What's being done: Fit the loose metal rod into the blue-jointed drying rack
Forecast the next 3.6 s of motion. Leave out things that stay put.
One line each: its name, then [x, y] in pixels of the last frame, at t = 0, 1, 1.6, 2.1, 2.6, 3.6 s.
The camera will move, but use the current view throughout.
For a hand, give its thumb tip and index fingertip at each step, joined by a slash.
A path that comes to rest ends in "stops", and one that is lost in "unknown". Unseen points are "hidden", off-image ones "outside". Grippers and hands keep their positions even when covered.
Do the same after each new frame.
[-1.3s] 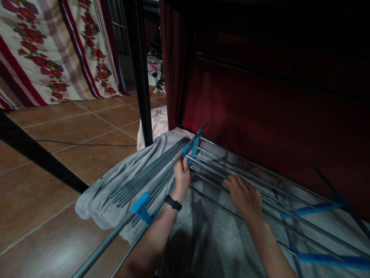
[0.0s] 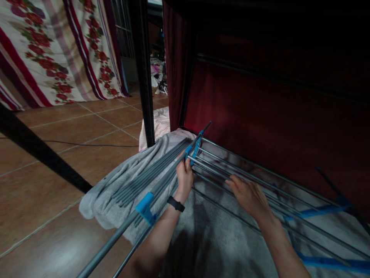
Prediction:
metal drying rack with blue joints: [232, 189] [232, 190] [232, 196] [235, 197] [232, 191] [238, 194]
right hand: [228, 181]/[230, 187] [228, 181]/[229, 187] [229, 181]/[228, 181] [229, 181]/[228, 179] outside outside

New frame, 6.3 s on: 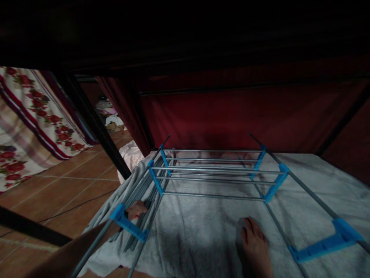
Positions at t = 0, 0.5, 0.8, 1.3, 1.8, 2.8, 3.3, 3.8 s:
gray metal rod: hidden hidden hidden [202, 162] [213, 202] [216, 224] [217, 220] [216, 223]

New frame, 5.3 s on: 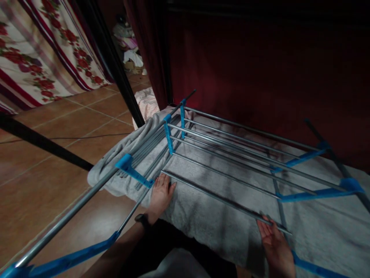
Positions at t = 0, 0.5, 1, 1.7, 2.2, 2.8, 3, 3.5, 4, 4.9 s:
gray metal rod: [220, 198] [219, 201] [219, 198] [218, 201] [217, 202] [213, 193] [206, 190] [204, 190] [204, 191] [206, 193]
left hand: [175, 184]/[173, 177] [170, 189]/[163, 179] [162, 173]/[162, 165] [163, 167]/[161, 168] [165, 170]/[161, 167] [169, 173]/[171, 170] [177, 176]/[178, 173] [174, 175]/[175, 174] [176, 177]/[178, 177] [169, 179]/[168, 171]

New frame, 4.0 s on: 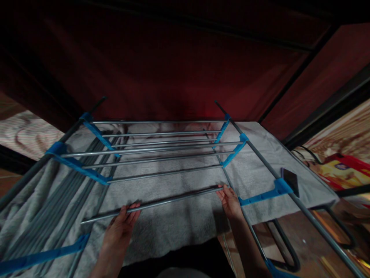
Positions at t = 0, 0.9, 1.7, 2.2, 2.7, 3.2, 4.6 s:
gray metal rod: [165, 202] [168, 202] [180, 200] stops
left hand: [127, 209]/[129, 207] [115, 220]/[109, 211] [123, 208]/[122, 211] [122, 208]/[125, 209] [118, 210]/[119, 211] stops

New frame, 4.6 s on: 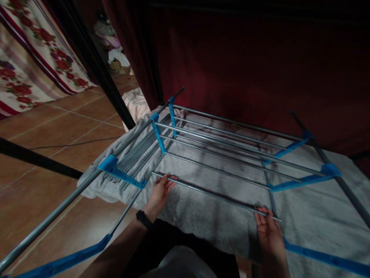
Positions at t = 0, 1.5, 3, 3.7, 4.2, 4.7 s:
gray metal rod: [213, 195] [209, 191] [202, 189] [208, 191] stops
left hand: [169, 175]/[168, 176] [166, 176]/[167, 172] [177, 175]/[171, 180] [159, 172]/[163, 172] [151, 169]/[153, 168] [156, 170]/[157, 169]

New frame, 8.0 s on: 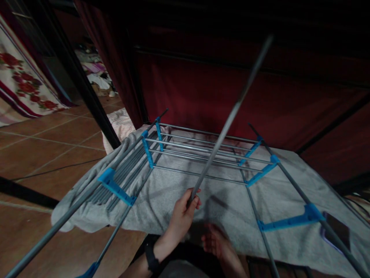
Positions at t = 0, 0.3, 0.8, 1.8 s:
gray metal rod: [220, 143] [224, 180] [195, 191] [188, 194]
left hand: [200, 198]/[201, 195] [191, 197]/[192, 192] [174, 196]/[182, 194] [168, 195]/[176, 192]
right hand: [210, 224]/[205, 229] [225, 217]/[222, 215] [232, 207]/[230, 205] [245, 202]/[246, 204]

